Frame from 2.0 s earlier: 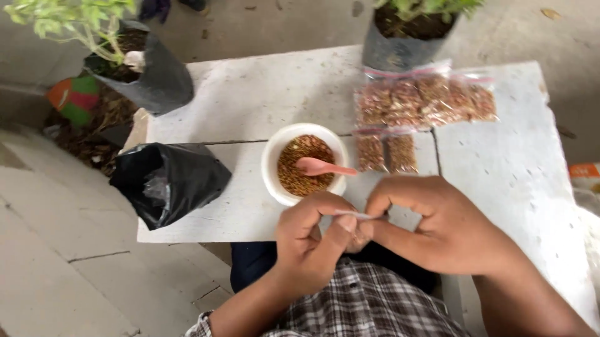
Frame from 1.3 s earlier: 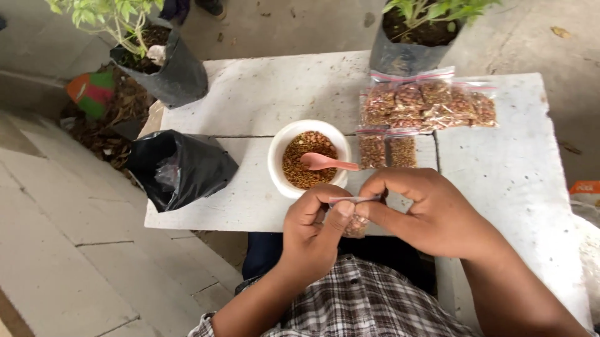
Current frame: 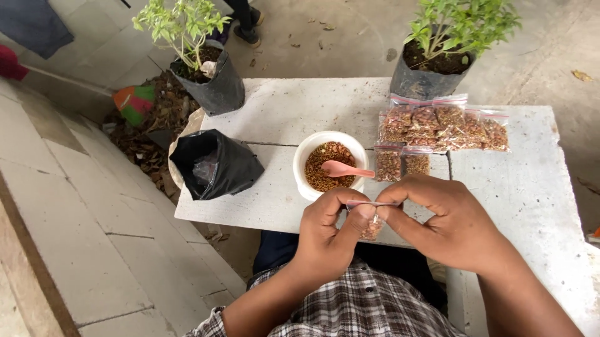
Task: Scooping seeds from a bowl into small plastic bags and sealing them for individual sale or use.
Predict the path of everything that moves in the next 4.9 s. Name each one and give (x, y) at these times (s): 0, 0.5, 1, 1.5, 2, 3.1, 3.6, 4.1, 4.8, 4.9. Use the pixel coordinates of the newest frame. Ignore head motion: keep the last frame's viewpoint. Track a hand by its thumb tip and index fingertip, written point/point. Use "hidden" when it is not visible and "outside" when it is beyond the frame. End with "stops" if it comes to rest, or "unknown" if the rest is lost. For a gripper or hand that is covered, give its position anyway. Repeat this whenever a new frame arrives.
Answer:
small zip bag full of seeds: (372, 221) (366, 223) (368, 225) (370, 221) (364, 222) (424, 209) (428, 223) (409, 224) (381, 231) (377, 232)
left hand: (366, 207)/(366, 208) (363, 213)/(367, 209) (363, 212)/(368, 215) (367, 214)/(371, 214) (365, 214)/(363, 224) (420, 200)/(422, 205) (417, 216)/(418, 212) (397, 213)/(402, 211) (375, 213)/(382, 212) (372, 215)/(378, 215)
right hand: (380, 211)/(381, 212) (380, 214)/(379, 216) (379, 215)/(381, 216) (380, 214)/(382, 215) (376, 216)/(376, 220) (437, 201)/(430, 201) (453, 216)/(448, 219) (422, 211)/(421, 213) (391, 217)/(391, 220) (388, 224)/(388, 225)

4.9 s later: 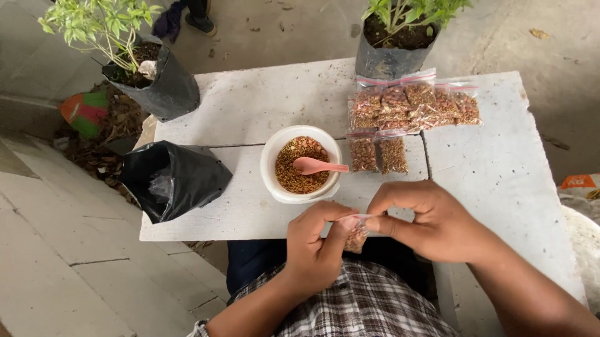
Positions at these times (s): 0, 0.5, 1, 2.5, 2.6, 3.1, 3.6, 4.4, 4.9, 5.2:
small zip bag full of seeds: (356, 233) (367, 230) (362, 217) (418, 151) stops
small clear zip bag: hidden hidden hidden hidden hidden hidden hidden (130, 171) (223, 185) (291, 203)
left hand: (349, 216)/(355, 215) (377, 241)/(374, 231) (368, 240)/(360, 220) (298, 196)/(268, 165) (296, 194)/(266, 162) (287, 204)/(261, 162) (129, 178)/(124, 169) (116, 179)/(117, 168) (204, 172)/(205, 167) (279, 190)/(278, 195)
right hand: (367, 223)/(367, 223) (385, 218)/(384, 220) (375, 212)/(371, 214) (420, 152)/(425, 131) (420, 154)/(425, 131) (408, 153)/(404, 136) (419, 146)/(420, 137) (385, 147)/(381, 129) (290, 188)/(265, 171) (304, 220)/(311, 230)

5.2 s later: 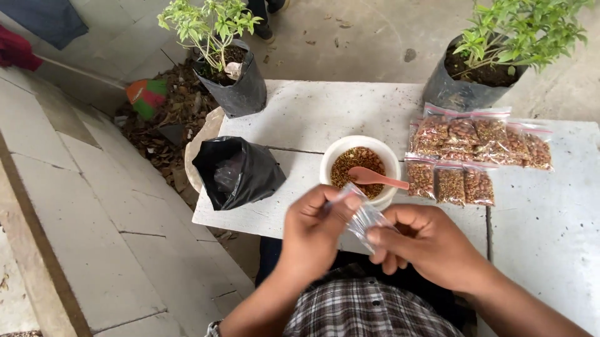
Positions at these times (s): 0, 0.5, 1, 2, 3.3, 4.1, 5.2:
small clear zip bag: (362, 217) (389, 220) (391, 267) (388, 280) (417, 301) (383, 303) (386, 262)
left hand: (357, 202)/(355, 207) (405, 246)/(397, 244) (387, 262)/(395, 259) (395, 282)/(380, 274) (394, 281)/(391, 276) (388, 271)/(400, 255) (395, 277)/(396, 235)
right hand: (370, 235)/(374, 247) (399, 226)/(395, 228) (383, 253)/(389, 265) (395, 264)/(380, 251) (400, 272)/(392, 268) (396, 290)/(394, 290) (398, 285)/(413, 288)

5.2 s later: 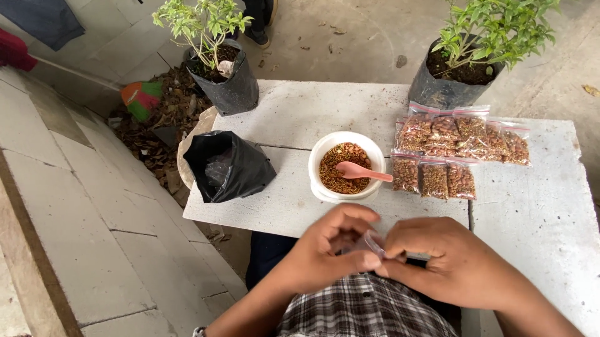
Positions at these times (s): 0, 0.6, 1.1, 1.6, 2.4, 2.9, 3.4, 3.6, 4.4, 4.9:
small clear zip bag: (367, 246) (366, 241) (359, 275) (338, 233) (300, 205) (296, 182) (299, 186) stops
pink plastic spoon: (361, 172) (361, 172) (361, 172) (361, 172) (355, 173) (341, 152) (346, 142) (347, 133) (337, 152) (341, 141)
left hand: (374, 260)/(376, 221) (333, 238)/(336, 208) (363, 267)/(356, 259) (341, 241)/(337, 222) (301, 199)/(293, 186) (299, 169)/(288, 157) (304, 183)/(290, 171) (302, 185)/(289, 175) (302, 183)/(292, 178) (299, 185)/(290, 181)
right hand: (377, 267)/(391, 269) (385, 246)/(387, 242) (370, 268)/(372, 266) (345, 234)/(342, 230) (362, 173)/(377, 184) (344, 150)/(361, 164) (356, 143)/(366, 149) (359, 137)/(358, 139) (348, 146)/(341, 144) (360, 132)/(352, 129)

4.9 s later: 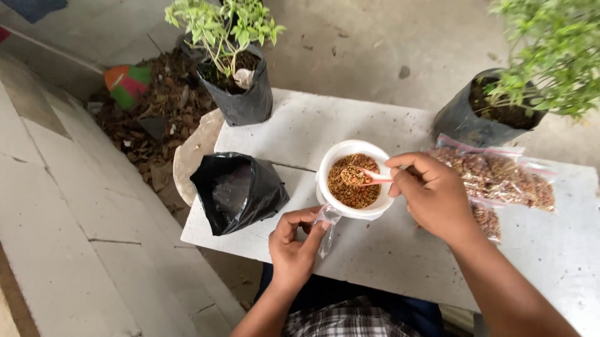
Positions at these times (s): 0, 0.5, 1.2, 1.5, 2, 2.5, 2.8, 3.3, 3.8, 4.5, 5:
pink plastic spoon: (372, 177) (376, 188) (369, 219) (361, 223) (343, 230) (332, 230) (369, 193) (367, 179) (372, 181) (369, 218) (356, 226)
left hand: (326, 225)/(315, 219) (326, 230)/(315, 224) (336, 238)/(323, 229) (336, 241)/(323, 230) (345, 248)/(323, 218) (330, 244)/(319, 214) (334, 244)/(315, 220) (341, 247)/(320, 220) (343, 248)/(323, 228) (345, 249)/(324, 231) (346, 250)/(327, 231)
right hand: (397, 172)/(387, 166) (403, 182)/(394, 177) (385, 213)/(375, 196) (368, 223)/(358, 202) (352, 232)/(340, 212) (350, 240)/(336, 232) (396, 199)/(387, 186) (377, 179)/(375, 176) (395, 177)/(391, 174) (394, 210)/(388, 202) (368, 228)/(361, 212)

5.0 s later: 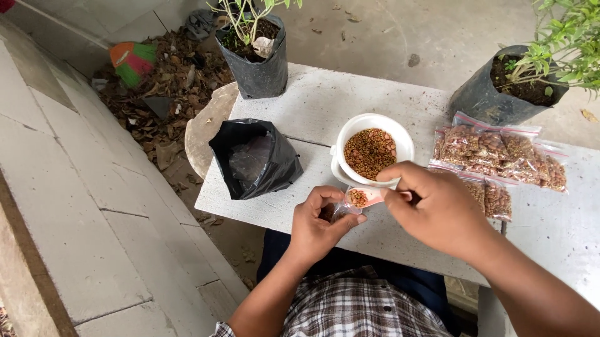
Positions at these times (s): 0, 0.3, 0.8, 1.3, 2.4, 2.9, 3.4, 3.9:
small clear zip bag: (345, 208) (342, 206) (337, 199) (334, 195) (347, 200) (349, 201) (338, 195) (343, 195)
pink plastic spoon: (372, 196) (359, 193) (394, 157) (389, 163) (382, 192) (371, 196) (403, 152) (392, 170)
left hand: (361, 219)/(343, 201) (361, 217)/(339, 198) (349, 208)/(329, 190) (349, 205)/(334, 175) (360, 209)/(355, 188) (362, 211)/(356, 189) (349, 200)/(345, 180) (355, 204)/(347, 182)
right hand: (386, 196)/(379, 181) (377, 204)/(362, 192) (411, 160)/(402, 144) (408, 154)/(404, 144) (406, 180)/(403, 172) (383, 201)/(379, 180) (423, 159)/(421, 138) (411, 164)/(409, 154)

